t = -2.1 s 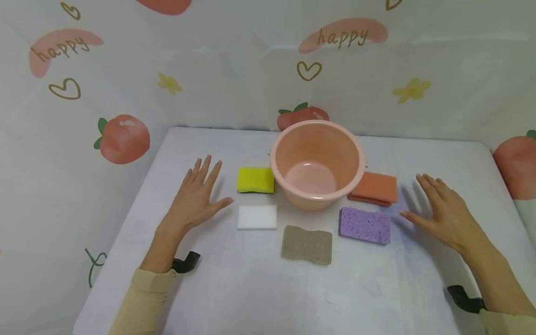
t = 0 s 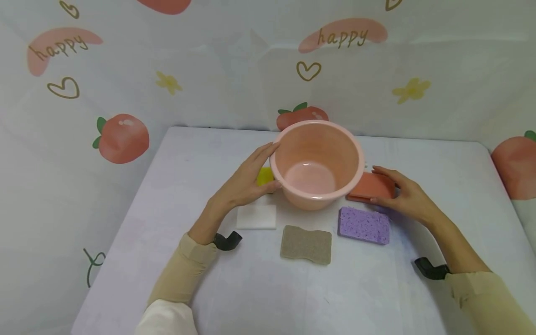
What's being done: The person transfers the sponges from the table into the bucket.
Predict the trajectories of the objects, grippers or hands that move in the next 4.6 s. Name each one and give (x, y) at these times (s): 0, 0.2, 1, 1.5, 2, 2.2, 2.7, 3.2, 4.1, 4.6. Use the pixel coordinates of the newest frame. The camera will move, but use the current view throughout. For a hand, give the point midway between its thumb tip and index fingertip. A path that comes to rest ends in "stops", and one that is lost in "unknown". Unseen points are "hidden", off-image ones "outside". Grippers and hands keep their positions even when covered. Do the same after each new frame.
orange sponge: (372, 187) (371, 187) (378, 186) (391, 184) (402, 180) (403, 180) (400, 177) (383, 168) (345, 147) (329, 146)
right hand: (372, 184) (370, 185) (378, 184) (389, 183) (402, 180) (402, 181) (399, 178) (382, 168) (346, 150) (328, 145)

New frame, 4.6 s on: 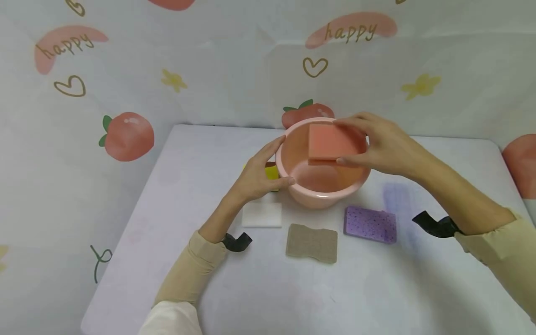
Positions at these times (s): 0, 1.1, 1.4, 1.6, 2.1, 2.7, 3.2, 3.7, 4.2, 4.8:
orange sponge: (337, 144) (311, 151) (311, 152) (311, 153) (312, 165) (317, 177) stops
right hand: (335, 143) (310, 151) (309, 152) (309, 152) (309, 153) (310, 148) (335, 146) (356, 154) (378, 171) (387, 190)

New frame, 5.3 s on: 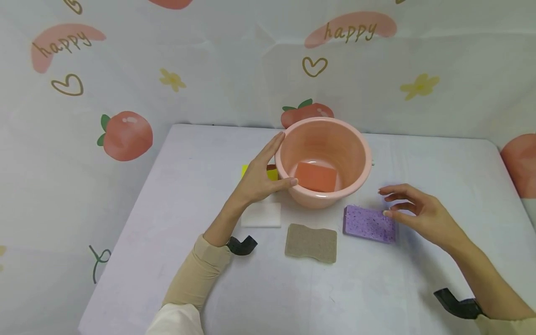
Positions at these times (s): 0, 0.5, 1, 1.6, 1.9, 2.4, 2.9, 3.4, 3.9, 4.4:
purple sponge: (369, 224) (369, 224) (369, 224) (369, 223) (371, 223) (371, 222) (376, 217) (392, 209) (406, 204) (418, 196)
right hand: (384, 205) (383, 214) (380, 218) (373, 224) (371, 226) (371, 227) (376, 219) (394, 211) (410, 206) (423, 198)

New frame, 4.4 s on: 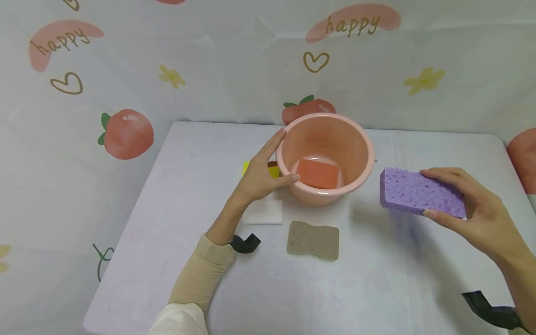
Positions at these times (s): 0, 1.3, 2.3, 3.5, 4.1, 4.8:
purple sponge: (422, 194) (406, 169) (374, 153) (331, 145) (320, 145) (315, 147)
right hand: (427, 195) (412, 171) (376, 154) (333, 147) (322, 146) (318, 150)

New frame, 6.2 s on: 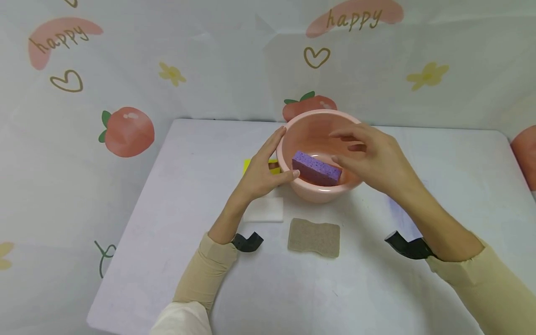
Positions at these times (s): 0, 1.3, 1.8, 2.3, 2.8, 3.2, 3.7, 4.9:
right hand: (331, 147) (352, 203) (345, 221) (335, 230) (329, 233) (324, 237) (322, 239) (319, 240)

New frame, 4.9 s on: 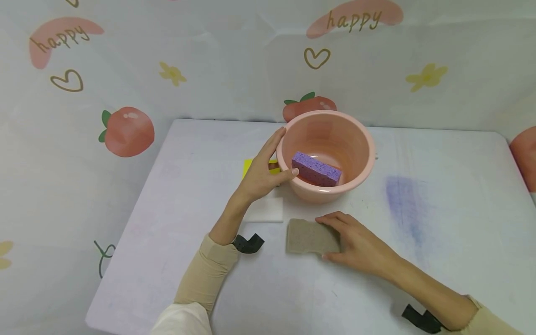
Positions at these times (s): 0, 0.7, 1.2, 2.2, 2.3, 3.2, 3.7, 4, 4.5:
gray and yellow scouring sponge: (314, 237) (321, 235) (331, 225) (344, 154) (343, 152) (330, 134) stops
right hand: (318, 240) (327, 236) (340, 228) (352, 161) (351, 158) (337, 137) (336, 137) stops

